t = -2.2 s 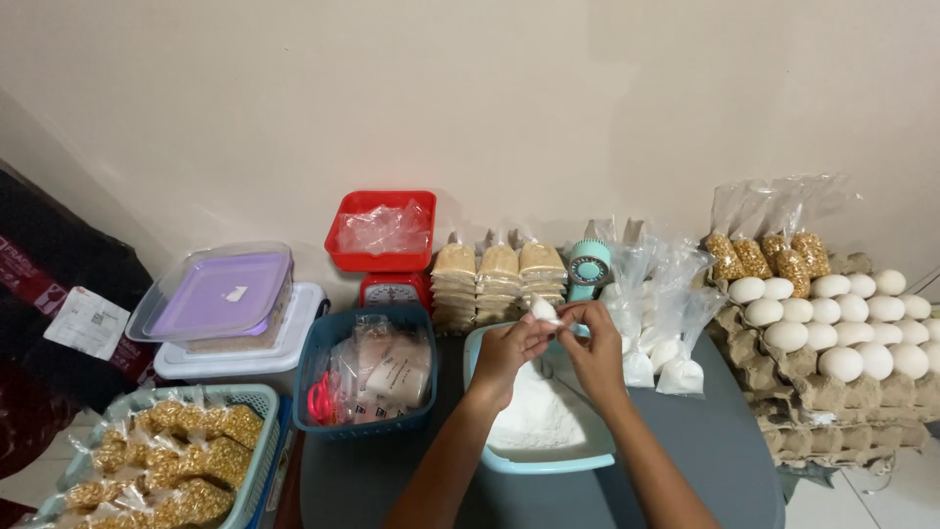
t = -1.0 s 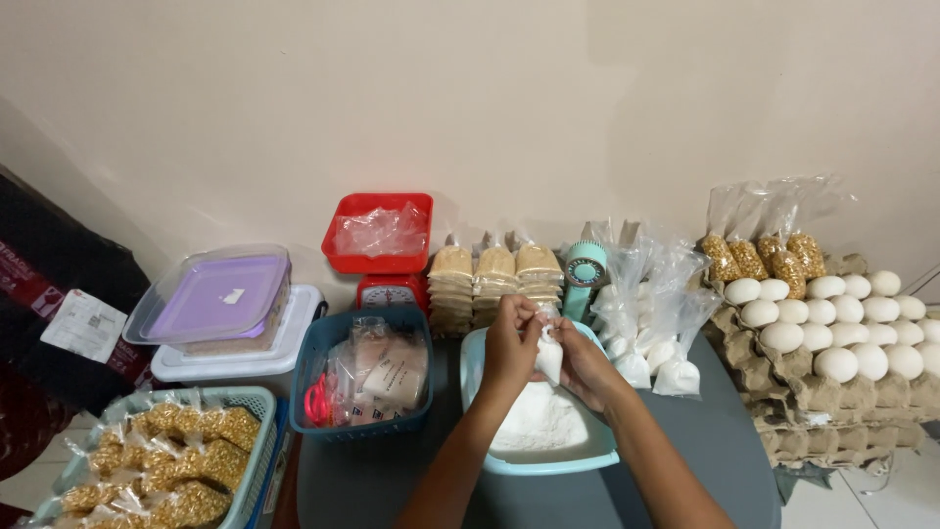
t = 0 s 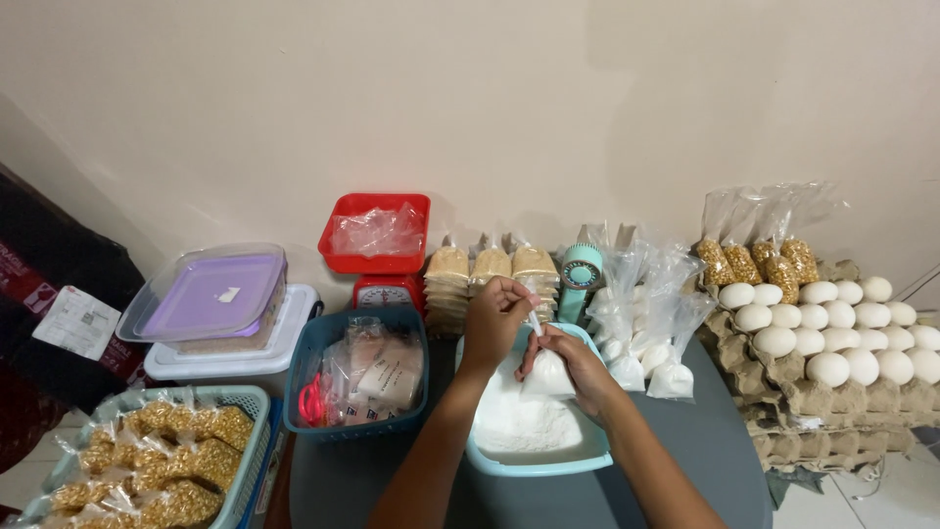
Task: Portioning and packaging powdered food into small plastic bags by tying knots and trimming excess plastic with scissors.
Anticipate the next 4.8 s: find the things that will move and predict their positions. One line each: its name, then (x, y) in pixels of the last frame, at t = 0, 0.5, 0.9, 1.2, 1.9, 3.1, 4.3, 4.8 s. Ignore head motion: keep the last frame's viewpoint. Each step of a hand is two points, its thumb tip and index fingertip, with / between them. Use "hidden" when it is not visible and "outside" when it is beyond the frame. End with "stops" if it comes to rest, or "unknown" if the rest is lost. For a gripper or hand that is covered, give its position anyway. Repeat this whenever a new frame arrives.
small plastic bag of white powder: (548, 372) (548, 376) (551, 378) (549, 375) (548, 378) (535, 347) (531, 338) (520, 336)
left hand: (536, 299)/(526, 295) (538, 288)/(526, 285) (533, 281)/(519, 279) (525, 276)/(512, 277) (525, 274)/(512, 275) (531, 251)/(514, 248) (524, 311)/(524, 324) (543, 325)/(533, 320)
right hand: (537, 339)/(528, 351) (540, 349)/(529, 360) (539, 340)/(533, 357) (545, 330)/(523, 348) (537, 335)/(524, 354) (512, 361)/(510, 335) (529, 343)/(528, 342) (519, 351)/(519, 349)

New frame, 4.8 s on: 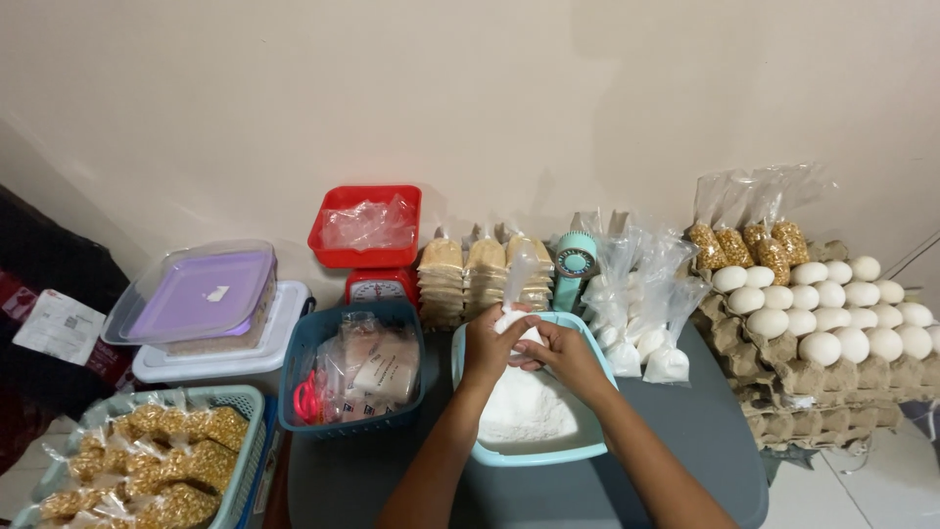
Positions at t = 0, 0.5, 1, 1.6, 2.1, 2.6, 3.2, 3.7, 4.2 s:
small plastic bag of white powder: (515, 326) (512, 325) (525, 332) (524, 332) (523, 333) (527, 332) (590, 298) (657, 373) (635, 378)
left hand: (538, 315)/(529, 309) (536, 316)/(524, 310) (529, 303)/(539, 313) (527, 298)/(539, 317) (529, 297)/(539, 319) (525, 301)/(529, 318) (538, 331)/(532, 333) stops
right hand: (515, 342)/(515, 339) (511, 343)/(513, 336) (508, 346)/(509, 342) (509, 347)/(511, 346) (509, 346)/(510, 344) (512, 342)/(511, 338) (584, 303)/(593, 296) (646, 383)/(659, 371) (616, 399)/(648, 362)

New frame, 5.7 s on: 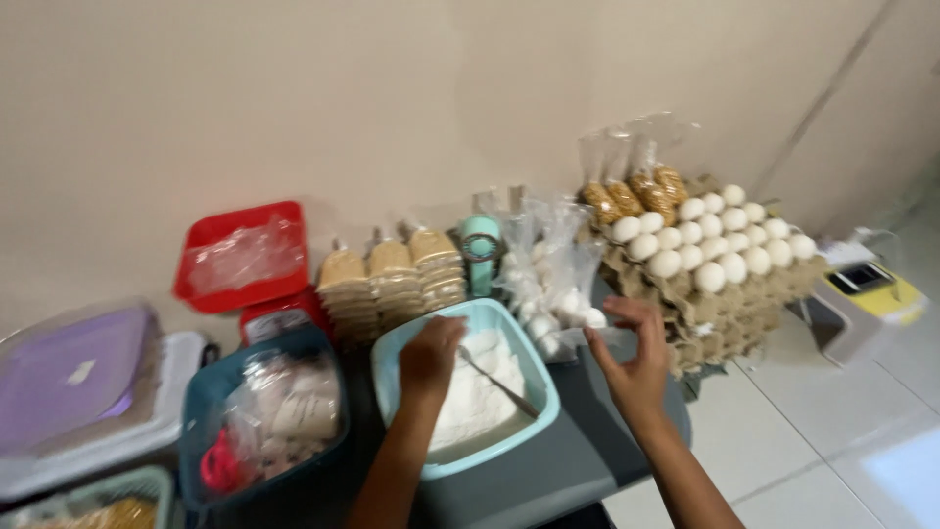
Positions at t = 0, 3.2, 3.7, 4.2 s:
red-handled scissors: (222, 463) (222, 463) (202, 441) (358, 293)
right hand: (586, 329)/(605, 309) (240, 456)/(223, 441) (210, 430)/(201, 420) (373, 280)/(379, 269)

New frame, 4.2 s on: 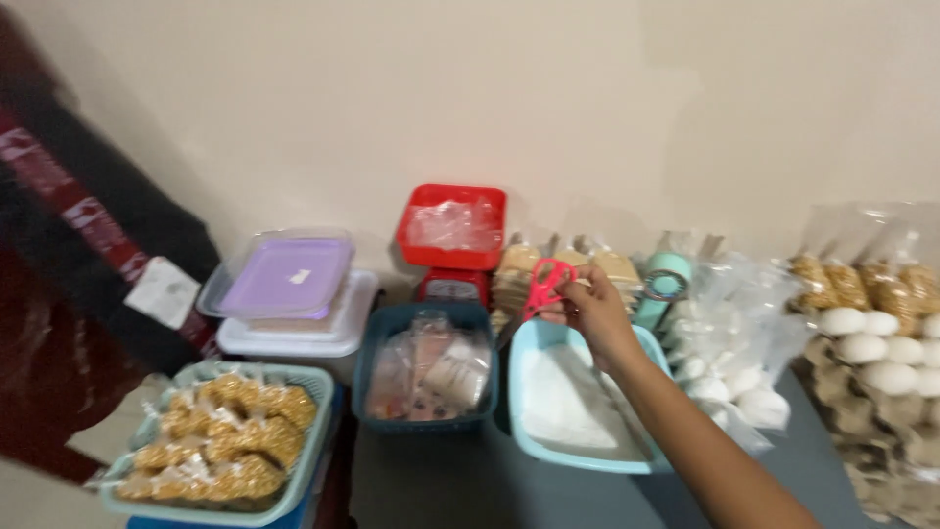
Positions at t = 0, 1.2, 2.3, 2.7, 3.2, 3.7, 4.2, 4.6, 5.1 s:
red-handled scissors: (540, 292) (683, 447) (763, 431) (765, 429) (815, 366) (804, 357) (782, 349) (827, 331) (807, 356)
left hand: outside/(457, 502) (615, 407)/(645, 400) (746, 399)/(724, 411) (742, 394)/(728, 376) (745, 379)/(739, 371) (742, 374)/(743, 371) (742, 367)/(745, 375) (750, 387)/(735, 388) (754, 390)/(731, 390)
right hand: (559, 285)/(564, 277) (723, 454)/(697, 452) (726, 436)/(746, 411) (726, 424)/(749, 412) (766, 367)/(800, 359) (761, 364)/(787, 345) (749, 366)/(774, 336) (784, 340)/(808, 320) (765, 358)/(793, 344)

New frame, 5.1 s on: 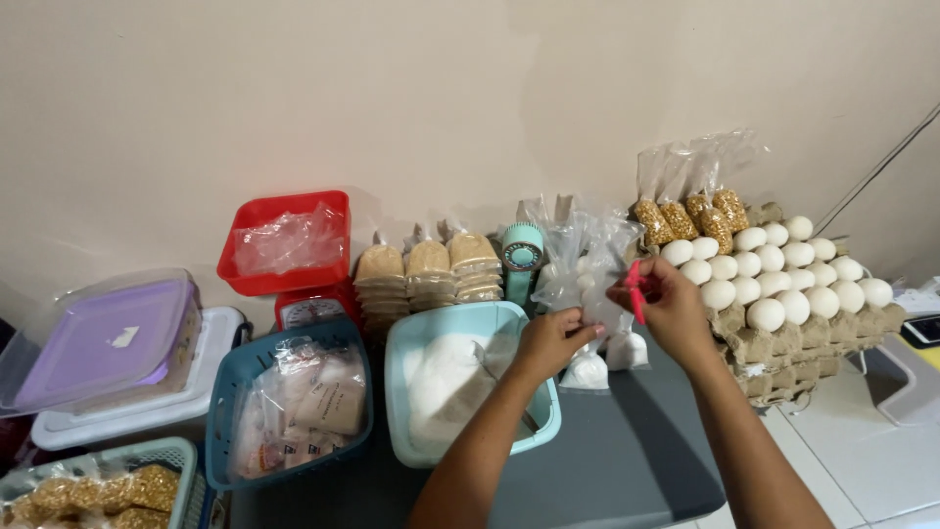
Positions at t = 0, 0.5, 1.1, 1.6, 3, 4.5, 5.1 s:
small plastic bag of white powder: (586, 369) (584, 367) (583, 367) (584, 367) (567, 337) (528, 324) (533, 328)
red-handled scissors: (633, 288) (625, 290) (644, 296) (611, 296) (610, 183) (576, 229) (570, 236)
left hand: (602, 329)/(587, 333) (602, 332)/(587, 331) (600, 327)/(590, 331) (603, 329)/(591, 330) (584, 299)/(577, 306) (555, 334)/(544, 295) (560, 341)/(550, 295)
right hand: (604, 297)/(624, 279) (599, 304)/(617, 284) (612, 312)/(630, 289) (606, 320)/(610, 290) (579, 205)/(598, 184) (533, 248)/(553, 233) (529, 255)/(550, 240)

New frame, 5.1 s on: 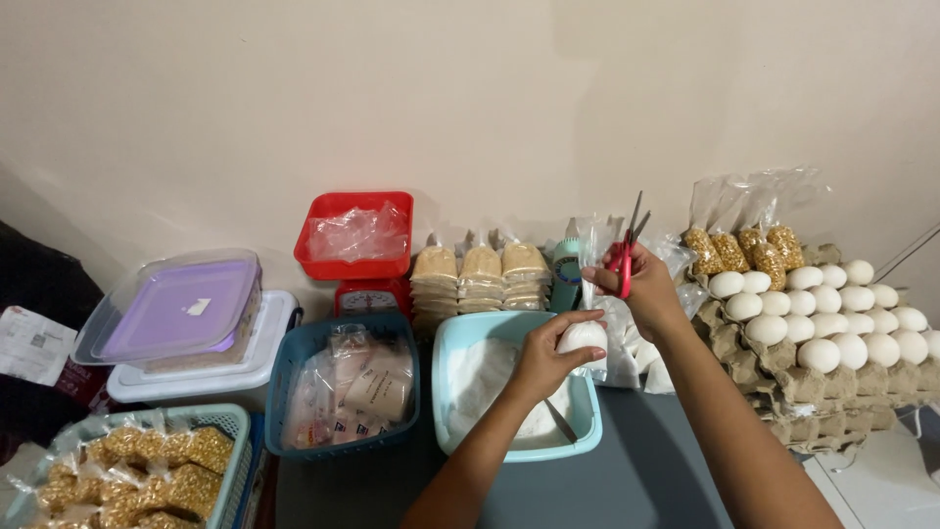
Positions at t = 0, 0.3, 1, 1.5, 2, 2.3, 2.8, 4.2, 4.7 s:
small plastic bag of white powder: (583, 341) (575, 334) (592, 348) (604, 368) (600, 376) (600, 377) (601, 380) (594, 376) (588, 378)
red-handled scissors: (627, 256) (635, 285) (647, 364) (674, 374) (659, 351) (651, 336) (653, 334) (639, 379) (633, 380)
clear plastic offcut: hidden hidden hidden hidden hidden hidden hidden (576, 281) (356, 181)
left hand: (609, 355)/(602, 310) (597, 343)/(584, 300) (588, 323)/(596, 303) (607, 343)/(613, 304) (604, 355)/(613, 307) (606, 358)/(617, 308) (608, 360)/(619, 309) (585, 323)/(585, 300) (358, 183)/(351, 192)
right hand: (584, 270)/(606, 258) (590, 297)/(610, 281) (602, 365)/(624, 362) (645, 393)/(652, 376) (663, 378)/(677, 368) (658, 365)/(666, 357) (659, 357)/(666, 354) (596, 390)/(615, 386) (594, 393)/(609, 376)

